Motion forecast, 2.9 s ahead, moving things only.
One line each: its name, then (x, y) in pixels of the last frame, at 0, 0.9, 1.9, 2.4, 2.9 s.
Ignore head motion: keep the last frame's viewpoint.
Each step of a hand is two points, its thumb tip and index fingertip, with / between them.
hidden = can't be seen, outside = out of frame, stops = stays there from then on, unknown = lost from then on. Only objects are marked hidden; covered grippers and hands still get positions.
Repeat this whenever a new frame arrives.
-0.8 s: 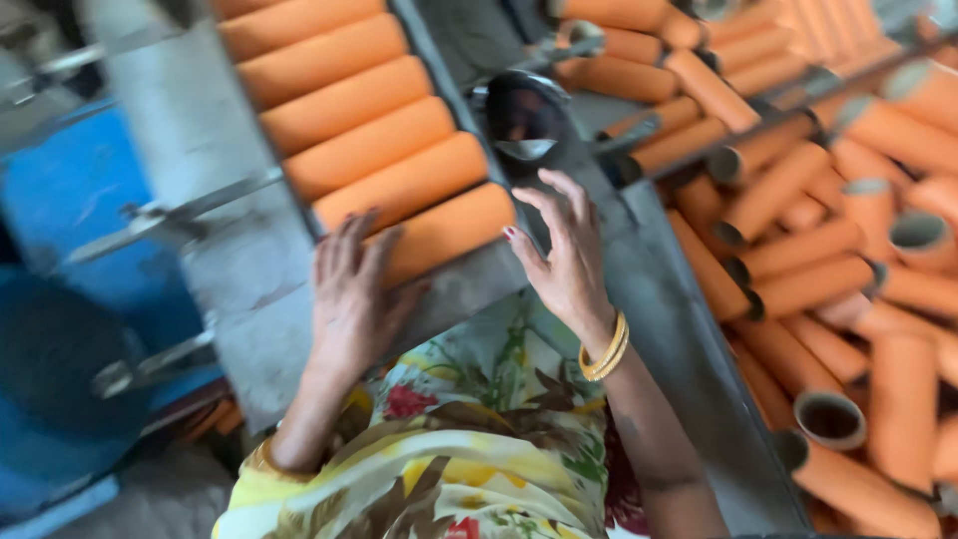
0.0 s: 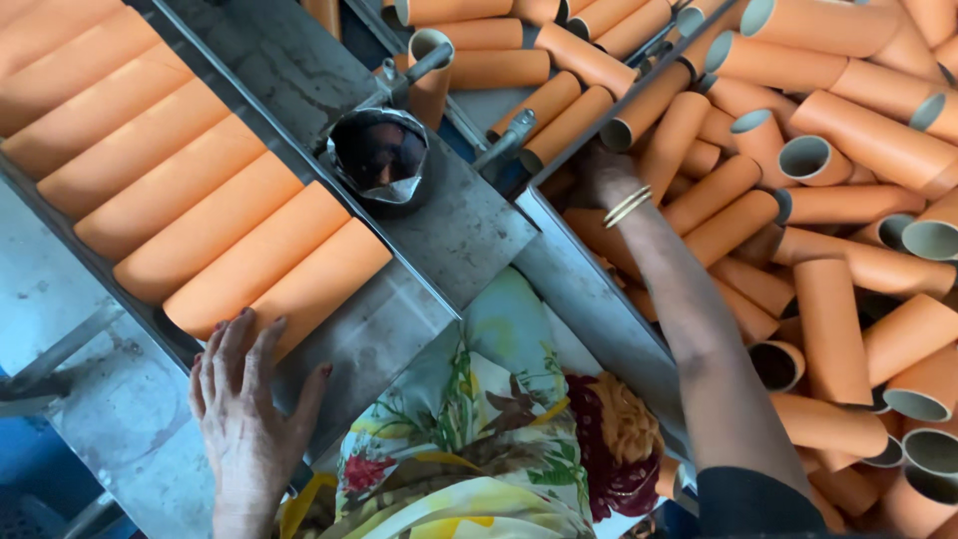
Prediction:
orange cardboard tube: hidden (726, 193) (484, 415) (291, 328) (307, 319)
orange cardboard tube: hidden (734, 286) (538, 447) (536, 426) (489, 427)
left hand: (323, 372)/(275, 320) (335, 367)/(280, 315) (446, 422)/(409, 328) (329, 350)/(291, 283) (476, 468)/(469, 363)
right hand: (560, 206)/(569, 146) (736, 270)/(774, 257) (591, 431)/(612, 392) (590, 396)/(601, 361) (513, 423)/(512, 395)

